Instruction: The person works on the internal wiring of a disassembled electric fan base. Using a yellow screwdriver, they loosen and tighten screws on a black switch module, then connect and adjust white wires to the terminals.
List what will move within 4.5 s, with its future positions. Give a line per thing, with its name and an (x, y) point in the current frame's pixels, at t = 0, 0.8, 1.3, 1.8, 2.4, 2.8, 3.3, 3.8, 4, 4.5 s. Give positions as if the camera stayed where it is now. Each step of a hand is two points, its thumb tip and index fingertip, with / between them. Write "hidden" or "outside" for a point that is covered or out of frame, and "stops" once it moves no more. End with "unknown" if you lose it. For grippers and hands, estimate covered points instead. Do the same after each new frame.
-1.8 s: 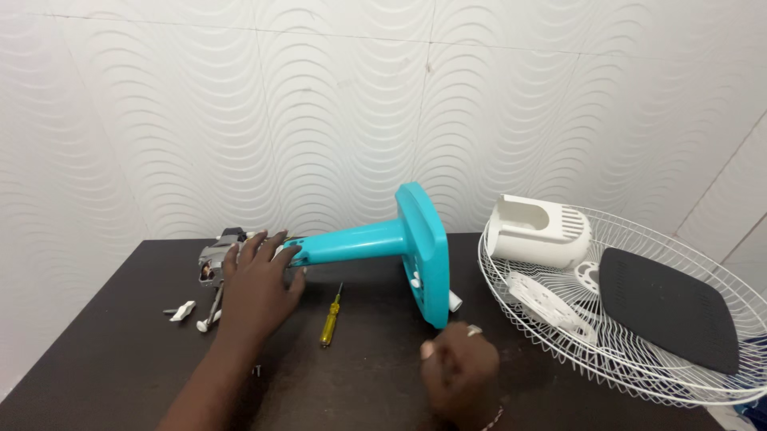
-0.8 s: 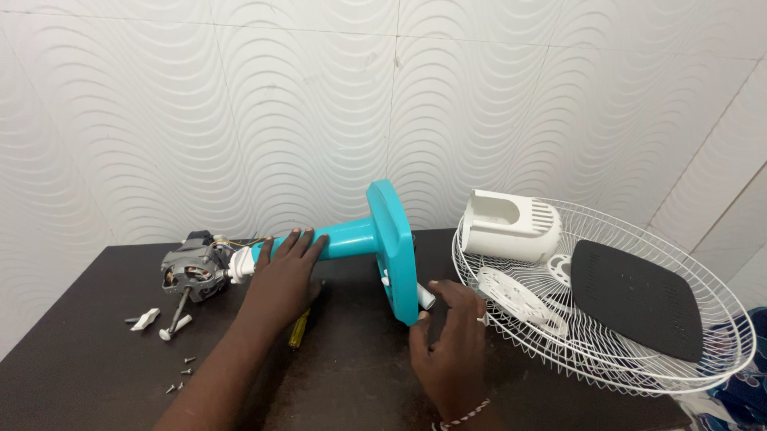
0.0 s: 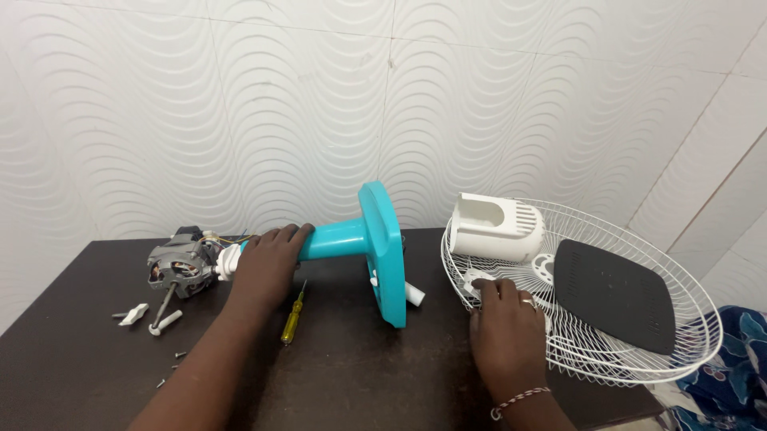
turquoise fan base and stand: (372, 247) (360, 253) (361, 257) (347, 271) (345, 274) (362, 276) (357, 277) (340, 280) stops
black switch module: hidden hidden hidden (376, 292) (376, 292) (376, 292) (364, 305) (337, 312) (340, 315) (339, 319)
left hand: (294, 264)/(307, 225) (281, 265)/(295, 229) (281, 272)/(295, 232) (268, 275)/(281, 238) (274, 285)/(284, 236) (329, 264)/(311, 232) (368, 320)/(332, 263) (333, 328)/(301, 271) (330, 327)/(301, 274) (329, 329)/(297, 280)
right hand: (473, 314)/(480, 282) (478, 323)/(470, 287) (462, 334)/(455, 301) (472, 335)/(464, 297) (472, 310)/(475, 299) (409, 312)/(406, 286) (372, 308)/(363, 281) (347, 313)/(339, 290) (345, 314)/(334, 285) (340, 318)/(327, 291)

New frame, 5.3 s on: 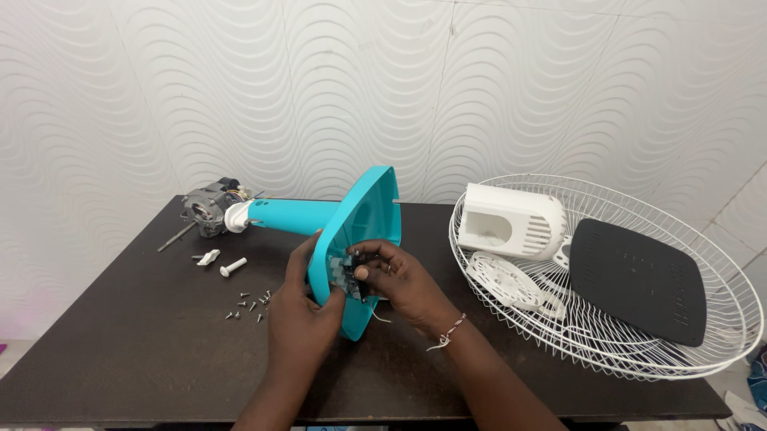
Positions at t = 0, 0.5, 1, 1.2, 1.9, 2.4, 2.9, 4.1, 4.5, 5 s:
small metal screw: hidden hidden hidden hidden hidden hidden hidden hidden (309, 289) (370, 296)
left hand: (338, 287)/(317, 234) (329, 282)/(308, 240) (339, 272)/(309, 243) (336, 272)/(310, 245) (339, 271)/(313, 247) (339, 269)/(310, 238) (350, 285)/(309, 221) (219, 302)/(208, 298) (307, 305)/(303, 293) (363, 299)/(350, 291)
right hand: (357, 270)/(350, 254) (343, 275)/(337, 257) (341, 279)/(334, 255) (349, 291)/(338, 253) (360, 300)/(355, 257) (358, 303)/(352, 268) (381, 288)/(378, 259) (384, 283)/(379, 267) (377, 291)/(378, 275) (368, 301)/(379, 284)

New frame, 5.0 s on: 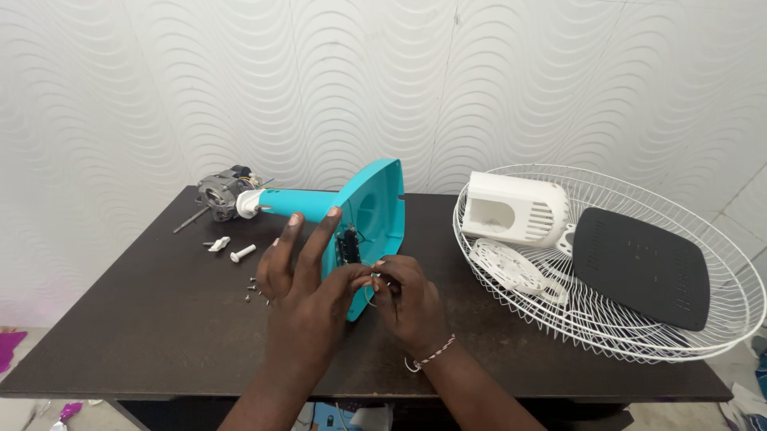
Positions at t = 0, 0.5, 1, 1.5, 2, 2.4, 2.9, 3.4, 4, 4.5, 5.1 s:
turquoise fan base and stand: (364, 236) (364, 236) (361, 233) (360, 235) (360, 234) (352, 231) (349, 229) (348, 227) (353, 228) (352, 231) (361, 236)
black switch module: (349, 249) (349, 249) (349, 249) (352, 256) (351, 259) (346, 265) (345, 267) (345, 267) (348, 265) (346, 266) (336, 251)
small metal screw: (375, 275) (373, 273) (399, 248) (390, 254) (372, 242) (345, 235) (341, 238) (342, 237) (343, 236) hidden hidden
left hand: (368, 277)/(355, 270) (372, 281)/(359, 271) (362, 244)/(311, 195) (356, 234)/(327, 207) (352, 241)/(326, 214) (344, 246)/(314, 214) (343, 246)/(315, 219) (344, 244)/(314, 218) (344, 241)/(318, 212) (342, 242)/(316, 219) (350, 236)/(324, 210)
right hand: (374, 281)/(384, 264) (371, 283)/(380, 271) (398, 258)/(403, 250) (390, 262)/(394, 256) (378, 246)/(376, 247) (351, 232)/(347, 243) (342, 237)/(350, 239) (343, 239)/(349, 233) (351, 233)/(350, 233) (352, 240)/(347, 233) (419, 265)/(418, 259)

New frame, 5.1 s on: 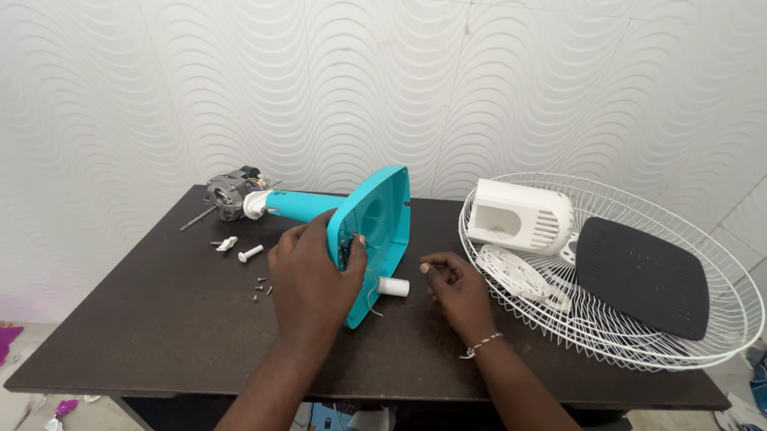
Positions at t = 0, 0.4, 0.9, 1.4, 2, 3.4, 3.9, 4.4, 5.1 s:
black switch module: (346, 254) (362, 266) stops
left hand: (360, 240)/(335, 214) (360, 263)/(322, 213) (262, 265)/(252, 246) (254, 281)/(235, 262) (251, 287)/(236, 273) (254, 291)/(236, 281) (254, 295)/(239, 281) (261, 298)/(245, 283) (357, 270)/(363, 243)
right hand: (423, 270)/(421, 264) (414, 286)/(414, 279) (413, 284)/(415, 278) (428, 296)/(436, 273) (512, 307)/(517, 282) (611, 344)/(628, 327) (548, 339)/(548, 318) (520, 294)/(558, 297) (421, 257)/(423, 238)

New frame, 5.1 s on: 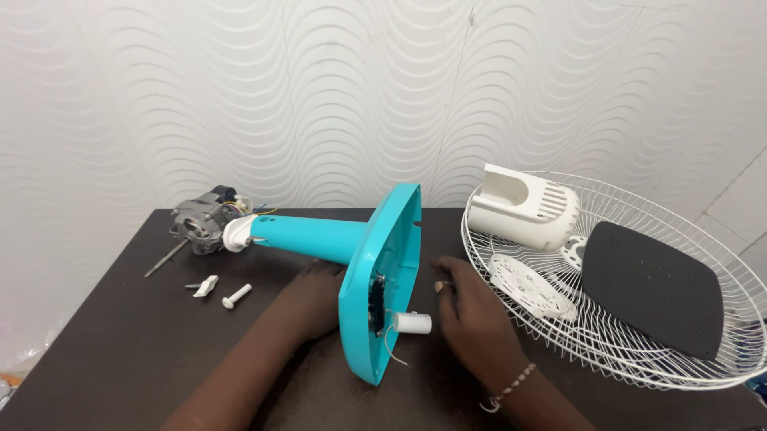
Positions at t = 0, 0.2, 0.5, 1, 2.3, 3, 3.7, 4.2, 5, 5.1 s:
yellow screwdriver: hidden hidden hidden hidden (251, 283) (458, 314) (461, 321) (452, 319) (445, 313) (448, 310)
black switch module: (376, 304) (376, 304) (376, 304) (376, 304) (376, 304) (376, 304) (375, 320) stops
left hand: (362, 299)/(366, 266) (374, 302)/(379, 275) (379, 313)/(381, 298) (346, 299)/(357, 278) (237, 288)/(228, 269) (441, 309)/(417, 277) (385, 304)/(378, 236) stops
right hand: (441, 287)/(441, 264) (434, 277)/(432, 244) (437, 287)/(431, 254) (440, 284)/(437, 251) (480, 343)/(459, 313) (486, 359)/(466, 299) (463, 339)/(463, 309) (454, 337)/(453, 308) (447, 331)/(458, 304) (452, 323)/(461, 298)

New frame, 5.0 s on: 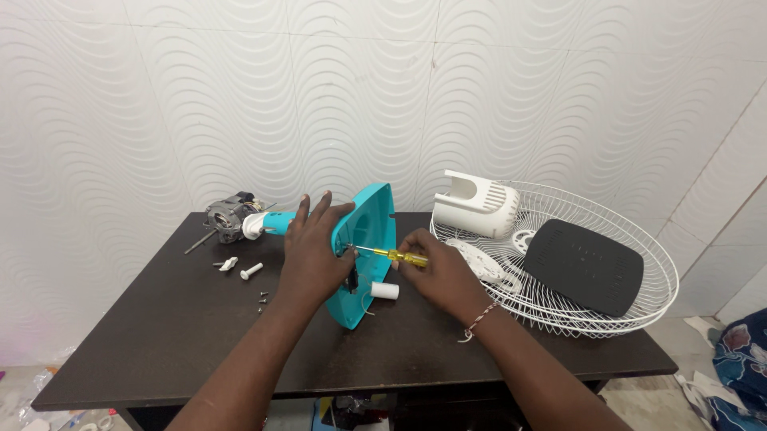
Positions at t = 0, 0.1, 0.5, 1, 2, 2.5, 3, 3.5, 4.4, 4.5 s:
yellow screwdriver: (394, 255) (396, 253) (391, 256) (390, 252) (391, 248) (392, 244) (391, 244) (393, 240) (389, 243) (388, 245)
right hand: (394, 265)/(404, 251) (397, 259)/(406, 247) (392, 264)/(407, 253) (398, 246)/(406, 250) (396, 252)/(409, 248) (395, 235)/(408, 235) (397, 238)/(414, 236) (406, 238)/(412, 232) (395, 236)/(406, 240) (391, 244)/(405, 236)

